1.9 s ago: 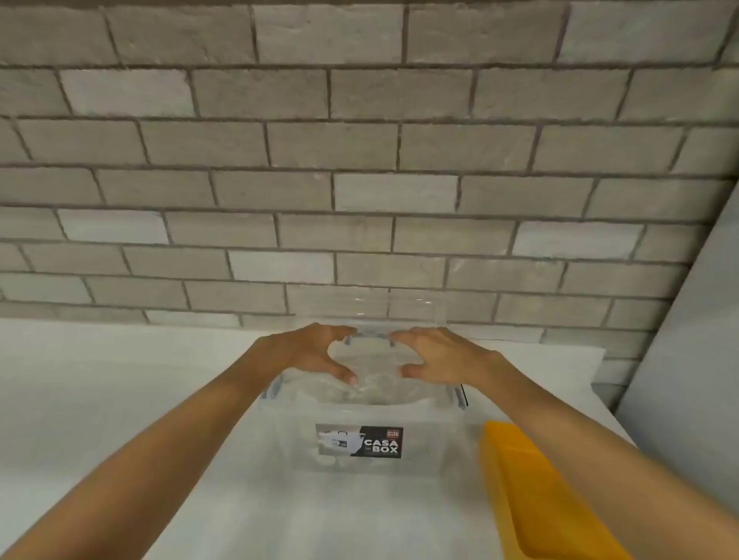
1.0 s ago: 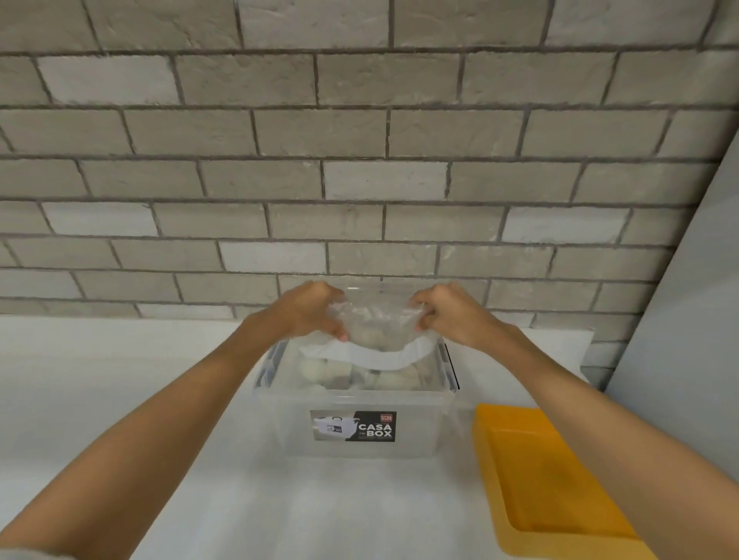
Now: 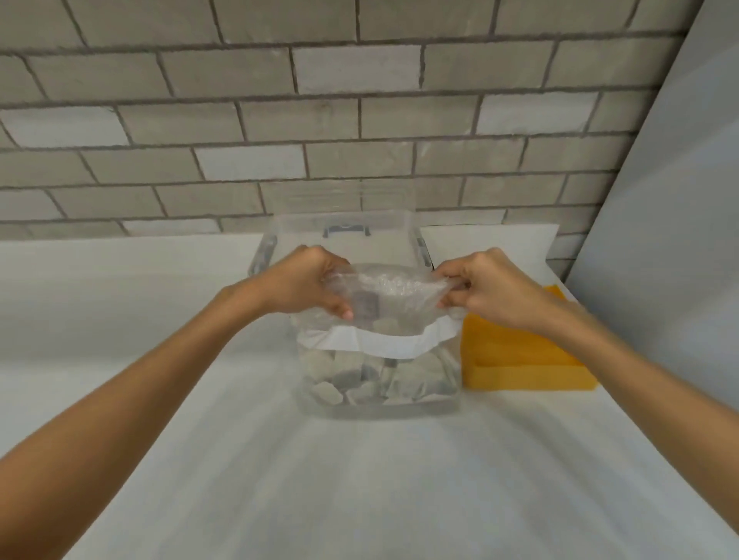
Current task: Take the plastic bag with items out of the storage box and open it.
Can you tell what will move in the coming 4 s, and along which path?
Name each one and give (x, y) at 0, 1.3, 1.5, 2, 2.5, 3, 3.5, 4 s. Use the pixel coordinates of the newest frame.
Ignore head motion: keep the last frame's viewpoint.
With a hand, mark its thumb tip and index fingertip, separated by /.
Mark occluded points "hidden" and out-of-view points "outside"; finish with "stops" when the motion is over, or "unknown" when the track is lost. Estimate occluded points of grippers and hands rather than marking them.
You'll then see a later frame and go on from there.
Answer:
clear zip bag of white rolls: (379, 343) (388, 344) (390, 346) (388, 349) (397, 345) (395, 342) (405, 341) (395, 349)
left hand: (356, 320)/(352, 299) (380, 254)/(375, 249) (383, 254)/(386, 252) (381, 263)/(385, 261) (387, 290)/(401, 288) (390, 291)/(386, 292) (411, 305)/(396, 320) (340, 319)/(353, 259)
right hand: (449, 299)/(427, 281) (395, 246)/(394, 262) (396, 252)/(397, 266) (397, 262)/(398, 273) (415, 234)/(409, 248) (408, 253)/(400, 249) (416, 233)/(409, 231) (440, 324)/(411, 274)

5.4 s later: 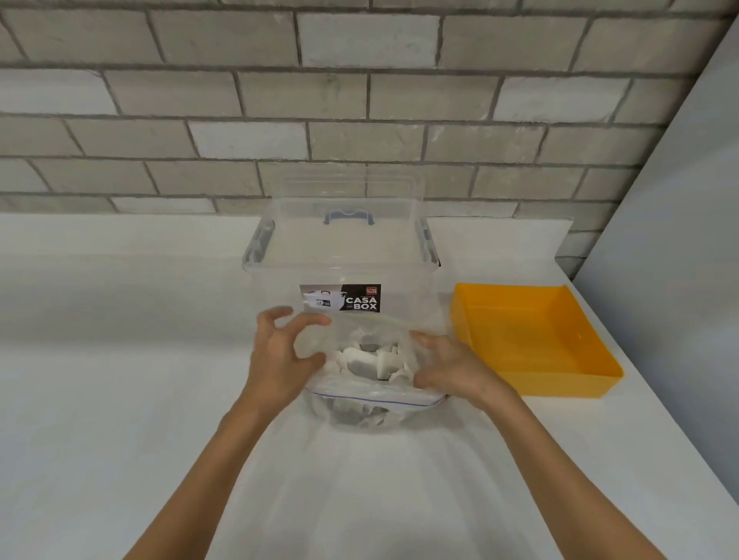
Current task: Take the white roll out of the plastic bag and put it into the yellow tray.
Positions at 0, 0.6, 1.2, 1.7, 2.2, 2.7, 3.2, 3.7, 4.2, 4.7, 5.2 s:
clear zip bag of white rolls: (372, 375) (365, 373) (376, 381) (373, 397) (373, 373) (373, 384) stops
white roll: hidden hidden hidden hidden hidden hidden hidden (355, 305) (351, 316) (317, 329) (399, 298)
white roll: hidden hidden hidden hidden hidden hidden hidden hidden hidden (367, 366) (447, 302)
left hand: (320, 355)/(333, 322) (332, 401)/(337, 317) (334, 407)/(353, 336) (339, 412)/(349, 344) (347, 416)/(338, 319) (345, 419)/(339, 348) (339, 335)/(346, 316) (358, 325)/(360, 320) (350, 294)/(351, 289) (319, 314)/(321, 306) (391, 280)/(395, 278)
right hand: (414, 379)/(408, 331) (389, 387)/(394, 313) (425, 315)/(422, 343) (399, 378)/(389, 350) (418, 338)/(406, 305) (418, 358)/(402, 333) (381, 351)/(374, 353) (371, 301)/(370, 290) (362, 318)/(360, 310) (372, 349)/(359, 339) (463, 299)/(456, 291)

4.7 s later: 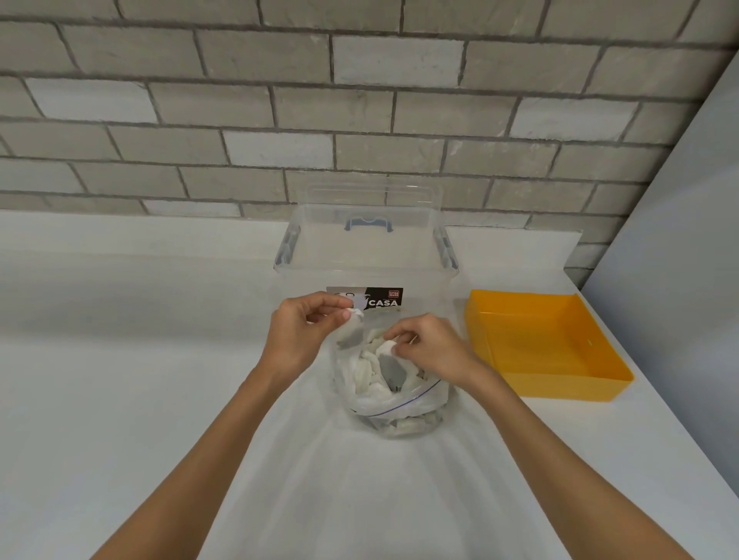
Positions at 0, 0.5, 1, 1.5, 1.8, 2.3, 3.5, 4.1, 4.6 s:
white roll: (349, 327) (427, 299) (501, 306) (482, 312) stops
white roll: (390, 364) (471, 304) (536, 308) (505, 312) (498, 311) stops
white roll: hidden hidden hidden hidden hidden hidden hidden (388, 312) (369, 308)
left hand: (350, 313)/(352, 305) (420, 282)/(424, 281) (505, 286)/(509, 288) (481, 294)/(483, 297) (481, 291)/(478, 291) (482, 290)/(478, 287) (378, 341)/(385, 330) (390, 320)/(389, 307) (370, 294)/(375, 291)
right hand: (397, 348)/(384, 338) (487, 301)/(480, 295) (546, 297)/(537, 293) (516, 303)/(516, 297) (511, 300)/(509, 299) (512, 297)/(507, 297) (417, 347)/(409, 348) (396, 317)/(396, 313) (405, 338)/(398, 336)

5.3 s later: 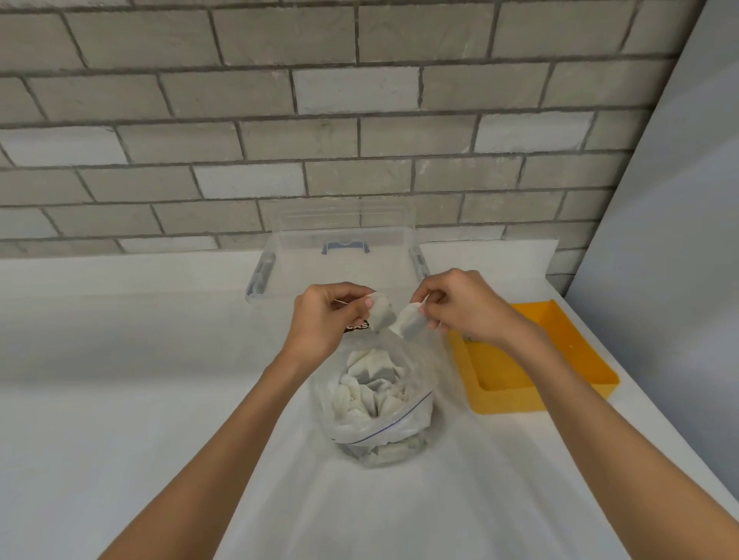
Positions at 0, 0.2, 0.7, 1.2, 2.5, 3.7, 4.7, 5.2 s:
white roll: (380, 312) (431, 302) (508, 316) (503, 328) stops
white roll: (408, 320) (458, 309) (537, 310) (516, 330) (517, 322) stops
left hand: (371, 300)/(378, 295) (422, 293)/(427, 288) (509, 300)/(514, 300) (502, 306)/(505, 311) (515, 289)/(517, 274) (345, 372)/(350, 376) (341, 320)/(349, 317) (343, 324)/(350, 321)
right hand: (429, 306)/(414, 307) (479, 294)/(466, 295) (556, 286)/(540, 292) (523, 308)/(517, 311) (530, 277)/(523, 277) (382, 367)/(366, 373) (354, 386)/(361, 393) (376, 361)/(372, 368)

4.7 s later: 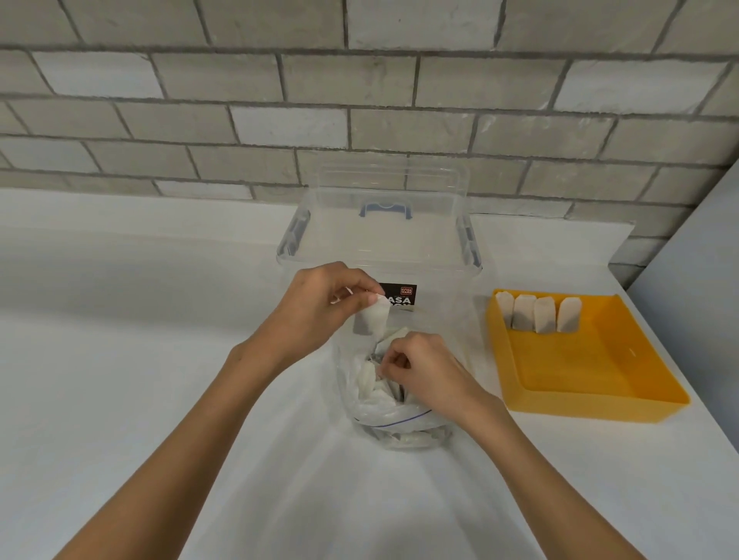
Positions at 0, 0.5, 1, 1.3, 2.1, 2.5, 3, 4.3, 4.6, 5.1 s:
white roll: (372, 316) (370, 322) (507, 290) (604, 307) (571, 324) (581, 331) (602, 330) hidden (601, 329) (601, 329)
white roll: hidden (398, 369) (556, 296) (636, 305) (590, 318) (595, 309) stops
left hand: (374, 296)/(383, 293) (375, 301)/(384, 299) (505, 271)/(512, 269) (598, 286)/(606, 285) (569, 307)/(576, 309) (577, 313)/(583, 314) (596, 309)/(600, 310) (516, 307)/(523, 301) (407, 337)/(412, 335) (409, 339)/(399, 328)
right hand: (380, 365)/(386, 373) (406, 343)/(402, 351) (584, 278)/(566, 271) (675, 286)/(647, 285) (613, 287)/(602, 292) (627, 288)/(624, 280) (632, 300)/(627, 292) (567, 285)/(548, 282) (461, 324)/(445, 329) (449, 322)/(428, 318)

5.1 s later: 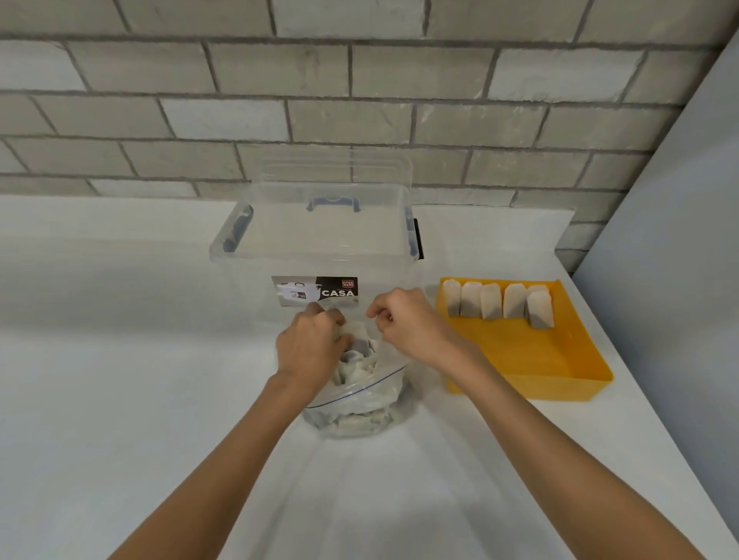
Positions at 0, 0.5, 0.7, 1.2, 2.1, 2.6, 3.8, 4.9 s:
white roll: hidden (345, 307) (335, 303) (358, 278) (502, 294) (503, 300) (496, 308) (496, 308)
white roll: hidden (353, 330) (350, 325) (377, 309) (559, 293) (544, 306) (534, 306) (522, 312)
left hand: (350, 332)/(342, 321) (349, 308)/(341, 308) (340, 305)/(339, 293) (346, 262)/(352, 261) (499, 266)/(503, 272) (506, 278)/(510, 283) (491, 283)/(492, 287) (494, 282)/(493, 280)
right hand: (387, 312)/(368, 310) (340, 310)/(344, 298) (349, 308)/(354, 304) (384, 296)/(386, 294) (564, 303)/(565, 286) (548, 291)/(535, 284) (543, 285)/(531, 288) (528, 285)/(522, 289)

